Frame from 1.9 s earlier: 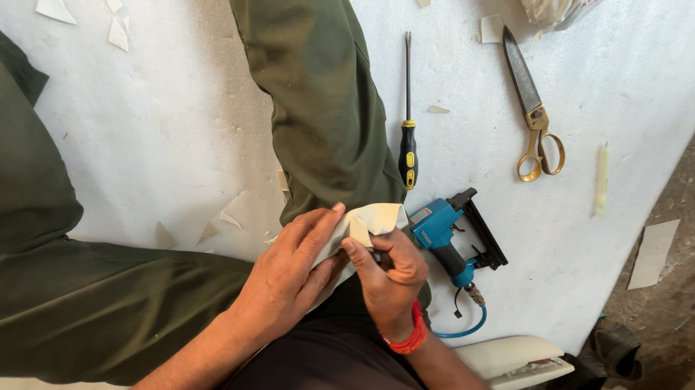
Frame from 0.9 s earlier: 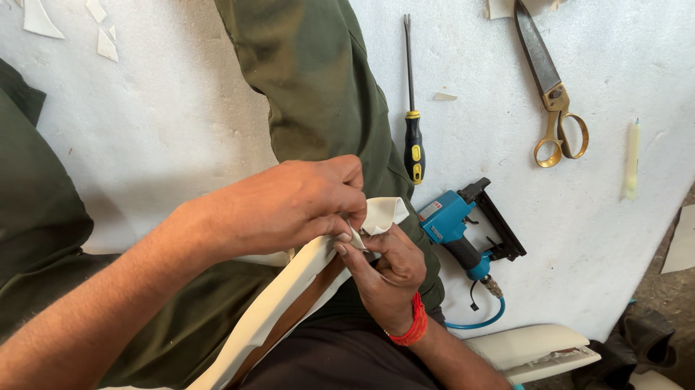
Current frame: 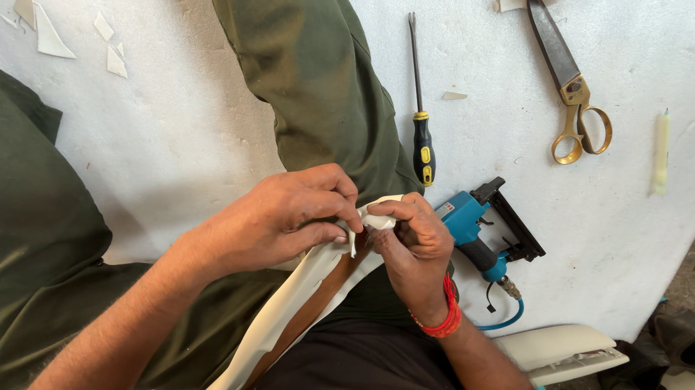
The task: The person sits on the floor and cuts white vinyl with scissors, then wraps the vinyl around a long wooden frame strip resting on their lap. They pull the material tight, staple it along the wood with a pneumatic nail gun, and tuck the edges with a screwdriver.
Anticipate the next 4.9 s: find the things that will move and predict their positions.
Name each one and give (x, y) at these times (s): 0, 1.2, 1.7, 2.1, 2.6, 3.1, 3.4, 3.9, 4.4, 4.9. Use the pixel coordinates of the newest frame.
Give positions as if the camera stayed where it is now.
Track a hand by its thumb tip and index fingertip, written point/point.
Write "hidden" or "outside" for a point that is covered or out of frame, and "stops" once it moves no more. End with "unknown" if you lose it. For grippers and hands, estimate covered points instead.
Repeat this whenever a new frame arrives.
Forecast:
wooden strip wrapped in white vinyl: (305, 298) (302, 305) (305, 295) (306, 297) (322, 277) (316, 307) (331, 297) (343, 286) (346, 279) (347, 282)
blue pneumatic staple gun: (481, 229) (481, 229) (481, 229) (481, 229) (481, 229) (481, 229) (481, 229) (481, 229) (490, 220) (575, 273)
left hand: (343, 240)/(358, 226) (356, 238)/(342, 234) (391, 200)/(371, 199) (382, 215)/(374, 177) (344, 253)/(341, 205) (347, 259)/(355, 226) (348, 266)/(356, 212) (350, 274)/(375, 217) (349, 264)/(387, 216) (352, 261)/(384, 211)
right hand: (377, 226)/(373, 212) (357, 240)/(374, 232) (358, 236)/(367, 231) (362, 239)/(368, 240) (363, 230)/(367, 232) (380, 222)/(387, 228) (385, 224)/(392, 231) (381, 224)/(380, 228) (476, 255)/(500, 222) (521, 297)/(524, 294)

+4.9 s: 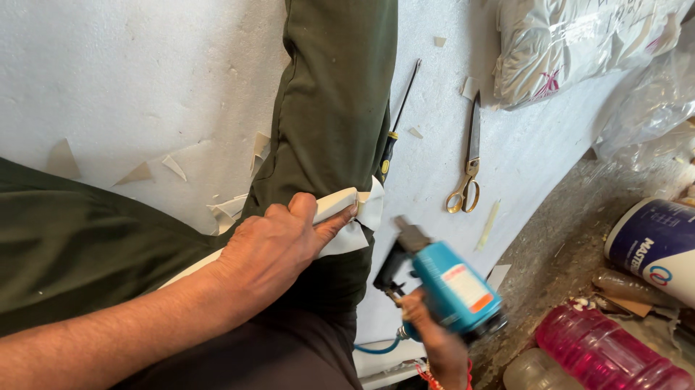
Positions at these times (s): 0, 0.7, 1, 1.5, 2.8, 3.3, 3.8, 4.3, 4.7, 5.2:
wooden strip wrapped in white vinyl: (293, 249) (287, 252) (281, 253) (283, 250) (169, 157) (198, 135) (231, 101) (223, 110) (233, 98) (236, 122)
blue pneumatic staple gun: (445, 284) (407, 272) (400, 274) (412, 291) hidden (385, 248) stops
small brass-ended hand tool: hidden hidden hidden hidden (353, 221) (220, 30) hidden hidden hidden hidden
left hand: (303, 231)/(354, 195) (304, 233)/(354, 202) (316, 229)/(349, 201) (323, 234)/(310, 180) (195, 72)/outside (194, 137)/(147, 23) (241, 115)/(216, 18) (211, 42)/outside outside outside
right hand: (408, 297)/(407, 296) (381, 299)/(383, 285) (394, 297)/(378, 283) (376, 305)/(385, 299) (372, 219)/(363, 204) outside/(215, 8) outside/(265, 13) outside/(237, 8) outside/(245, 9) outside

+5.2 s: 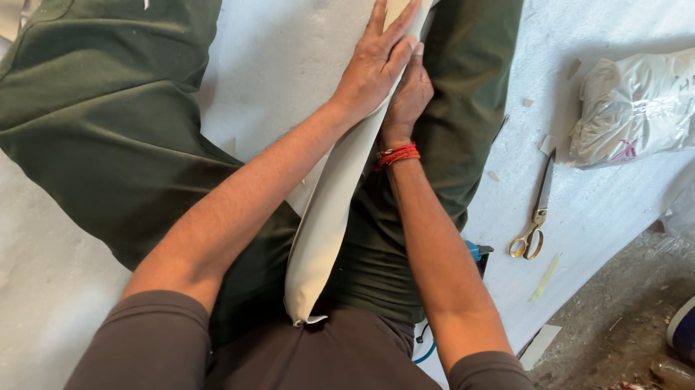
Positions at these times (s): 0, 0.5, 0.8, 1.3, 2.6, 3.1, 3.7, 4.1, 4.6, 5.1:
wooden strip wrapped in white vinyl: (358, 141) (361, 135) (357, 139) (365, 119) (356, 137) (415, 195) (430, 181) (430, 181) (441, 173) (428, 153)
blue pneumatic staple gun: (478, 257) (478, 257) (478, 257) (478, 257) (478, 257) (486, 277) (566, 192) (554, 193) (574, 173) (558, 200)
left hand: (420, 33)/outside (417, 56)/outside (407, 54)/(406, 0) outside (372, 67)/outside (476, 143)/(512, 79) (471, 146)/(523, 81) (474, 151)/(524, 82) (466, 152)/(527, 85) (455, 131)/(494, 52)
right hand: (428, 33)/(394, 45) (431, 33)/(399, 45) (425, 26)/(389, 49) (424, 32)/(394, 55) (491, 237)/(497, 243) (463, 290)/(498, 275) (508, 207)/(517, 194) (499, 213)/(505, 196) (513, 194)/(530, 170) (521, 212)/(533, 198)

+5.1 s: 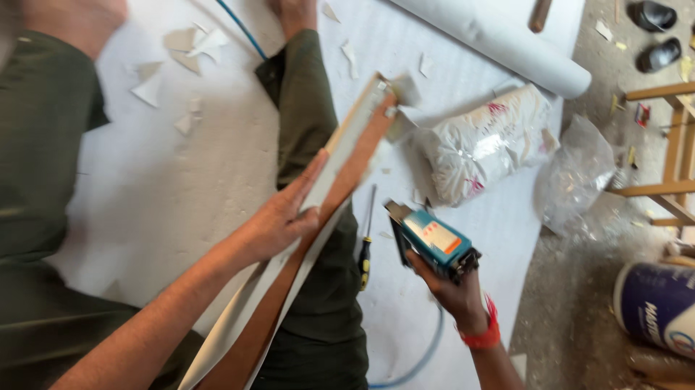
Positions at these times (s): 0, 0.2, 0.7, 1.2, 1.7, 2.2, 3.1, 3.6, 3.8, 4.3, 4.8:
wooden strip wrapped in white vinyl: (299, 238) (246, 232) (235, 242) (241, 243) (244, 243) (240, 243) (245, 245) (241, 247) (243, 249) (275, 244) (299, 260)
blue pneumatic staple gun: (432, 242) (409, 267) (377, 294) (377, 294) (377, 294) (377, 294) (377, 294) (377, 294) (377, 294) (390, 285) (427, 271)
small brass-ended hand tool: hidden hidden (275, 269) (255, 212) hidden hidden hidden hidden (257, 226) (338, 266) (416, 306)
left hand: (317, 213)/(320, 150) (255, 188)/(245, 129) (236, 181)/(220, 134) (241, 258)/(214, 205) (247, 259)/(216, 208) (246, 260)/(215, 210) (250, 240)/(223, 187) (252, 212)/(223, 171) (244, 202)/(225, 171) (267, 224)/(269, 183) (315, 240)/(308, 189)
right hand: (413, 260)/(420, 244) (400, 278)/(425, 247) (288, 262)/(279, 259) (254, 199)/(250, 187) (249, 204)/(251, 215) (250, 207)/(251, 211) (255, 200)/(258, 215) (256, 200)/(260, 213) (249, 201)/(250, 211) (380, 316)/(409, 288) (409, 293)/(418, 286)

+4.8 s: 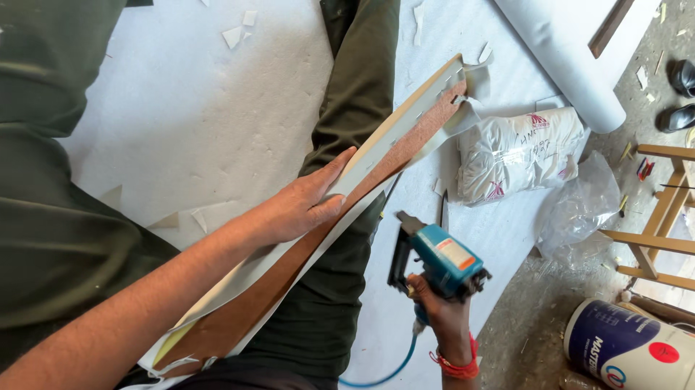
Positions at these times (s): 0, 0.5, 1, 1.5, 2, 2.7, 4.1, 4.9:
wooden strip wrapped in white vinyl: (320, 217) (318, 218) (319, 214) (272, 180) (239, 194) (212, 200) stops
blue pneumatic staple gun: (440, 260) (400, 239) (435, 255) (396, 274) (396, 283) stops
black and yellow screwdriver: (381, 214) (381, 214) (381, 214) (381, 214) (401, 239) (191, 234) (225, 233) (238, 242)
small brass-ended hand tool: (414, 290) (413, 287) (412, 284) (411, 281) (367, 280) (283, 279) (295, 285) hidden
left hand: (344, 200)/(348, 146) (348, 203)/(353, 146) (343, 202)/(346, 149) (255, 242)/(252, 172) (225, 229)/(218, 160) (203, 241)/(190, 168) (212, 251)/(190, 173) (211, 253)/(193, 167)
right hand: (411, 276)/(420, 272) (383, 268)/(386, 248) (405, 272)/(415, 258) (387, 279)/(413, 264) (408, 240)/(416, 226) (291, 281)/(294, 247) (297, 278)/(301, 243) (289, 274)/(293, 242)

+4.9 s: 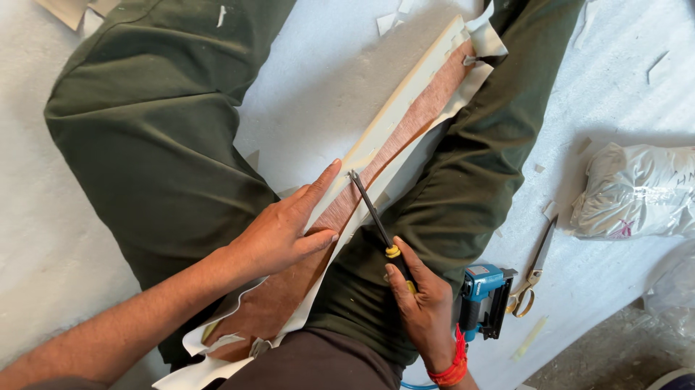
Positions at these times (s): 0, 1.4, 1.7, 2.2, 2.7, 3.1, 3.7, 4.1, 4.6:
wooden strip wrapped in white vinyl: (347, 193) (358, 186) (364, 187) (374, 199) (375, 203) (369, 195) (371, 195) (390, 173) (401, 167)
black and yellow screwdriver: (392, 250) (511, 219) (530, 214) stops
left hand: (335, 238)/(337, 157) (345, 214)/(358, 143) (353, 211)/(366, 148) (334, 279)/(358, 239) (352, 279)/(349, 217) (371, 162)/(376, 134) (383, 210)/(384, 164) (376, 231)/(385, 180) (411, 137)/(412, 121)
right hand: (391, 269)/(399, 240) (507, 227)/(496, 226) (437, 212)/(426, 199) (414, 200)/(379, 208) (409, 205)/(372, 201) (405, 204)/(371, 194) (400, 196)/(374, 193) (408, 199)/(378, 182) (409, 203)/(379, 188)

